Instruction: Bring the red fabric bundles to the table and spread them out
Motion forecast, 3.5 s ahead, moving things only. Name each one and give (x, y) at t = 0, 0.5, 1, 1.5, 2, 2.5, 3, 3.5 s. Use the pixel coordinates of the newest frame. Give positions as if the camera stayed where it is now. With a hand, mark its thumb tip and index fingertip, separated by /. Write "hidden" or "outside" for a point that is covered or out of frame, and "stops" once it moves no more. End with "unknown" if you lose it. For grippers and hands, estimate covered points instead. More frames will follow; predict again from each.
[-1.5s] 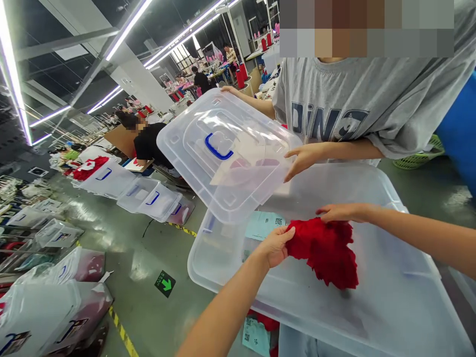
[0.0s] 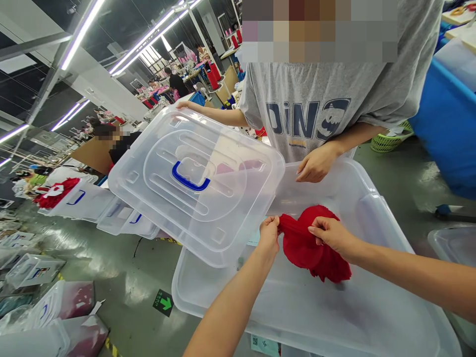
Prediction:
left hand: (283, 213)/(278, 223) (307, 239)/(299, 236) (300, 252)/(294, 237) (307, 235)/(298, 228) (311, 229)/(304, 232) (309, 229)/(306, 229) (308, 230)/(309, 231) (303, 230)/(304, 231)
right hand: (308, 229)/(316, 233) (312, 214)/(313, 215) (301, 209)/(306, 212) (302, 214)/(308, 219) (305, 211)/(313, 217) (304, 211)/(312, 217) (304, 209)/(310, 216) (300, 207)/(308, 214)

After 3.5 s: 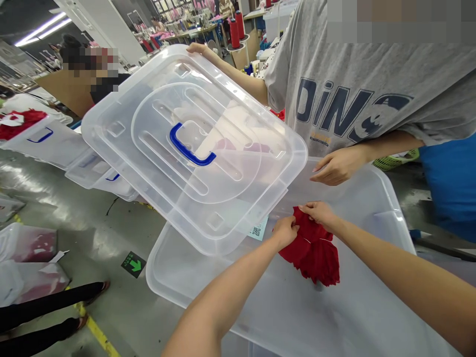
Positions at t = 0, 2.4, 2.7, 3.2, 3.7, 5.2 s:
tied red fabric bundle: (309, 248) (254, 231) stops
tied red fabric bundle: hidden (291, 243) (284, 226) (289, 234) (291, 223) (292, 217)
left hand: (297, 228)/(298, 230) (278, 229)/(273, 226) (265, 231)/(266, 224) (283, 229)/(274, 228) (267, 226)/(265, 215) (284, 210)/(277, 210)
right hand: (299, 205)/(305, 214) (292, 236)/(294, 232) (290, 237)/(289, 231) (288, 231)/(289, 221) (292, 242)/(290, 236) (294, 206)/(295, 208)

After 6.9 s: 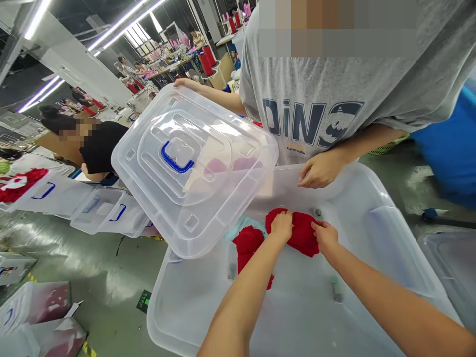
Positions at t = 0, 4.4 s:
left hand: (290, 223)/(293, 219) outside
right hand: (310, 217)/(310, 222) outside

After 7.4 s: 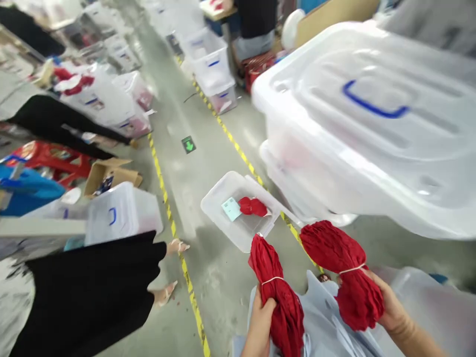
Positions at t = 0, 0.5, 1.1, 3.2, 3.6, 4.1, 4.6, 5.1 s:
red lace fabric bundle: (277, 295) outside outside outside outside outside outside outside
tied red fabric bundle: (344, 273) outside outside outside stops
left hand: (275, 300)/(270, 280) outside outside outside outside outside outside unknown
right hand: (357, 269)/(348, 277) outside outside outside outside outside outside outside

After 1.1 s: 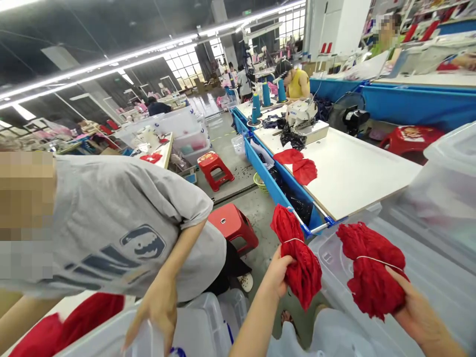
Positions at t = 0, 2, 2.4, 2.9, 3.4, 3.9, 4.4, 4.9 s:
red lace fabric bundle: (297, 255) (314, 179) (317, 161) (320, 160) (320, 160) (320, 157) (320, 155) (314, 156)
tied red fabric bundle: (373, 268) (352, 182) (352, 182) (352, 182) (352, 182) (352, 182) (352, 182) (348, 178)
left hand: (295, 264)/(293, 246) (305, 170)/(310, 172) (291, 168)/(295, 160) (287, 163)/(292, 155) (311, 156)/(315, 158) (318, 149)/(311, 155) (313, 140)/(313, 141) (304, 165)/(308, 161)
right hand: (379, 265)/(376, 263) (310, 181)/(319, 188) (318, 158)/(328, 158) (304, 194)/(306, 189) (322, 167)/(321, 165) (322, 173)/(326, 164) (316, 159)/(322, 163) (349, 179)/(359, 177)

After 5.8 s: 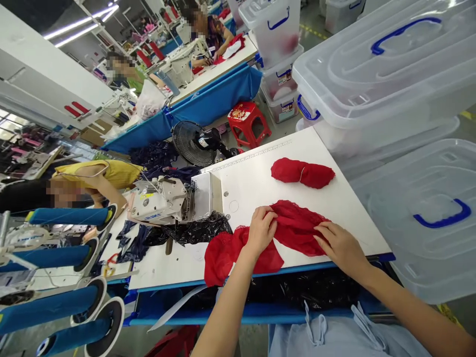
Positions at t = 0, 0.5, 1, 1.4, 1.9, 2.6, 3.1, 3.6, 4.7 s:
red lace fabric bundle: (299, 226) (284, 204) stops
red lace fabric piece: hidden (321, 278) (405, 275) (384, 260) (401, 255) (369, 240) (367, 236) (381, 245) (358, 235)
red lace fabric piece: hidden hidden hidden hidden (305, 246) (308, 248) (309, 247) (332, 247) (314, 261)
left hand: (272, 220)/(278, 219) (308, 257)/(311, 266) (317, 213)/(310, 222) (296, 204)/(294, 213) (292, 229)/(285, 233) (316, 250)/(318, 240) (314, 250)/(311, 233) (360, 263)/(356, 240) (296, 246)/(295, 250)
right hand: (315, 235)/(310, 229) (336, 262)/(321, 261) (391, 260)/(381, 259) (375, 246)/(360, 243) (374, 235)/(351, 235) (353, 233)/(343, 226) (357, 243)/(337, 230) (381, 227)/(378, 228) (341, 241)/(329, 233)

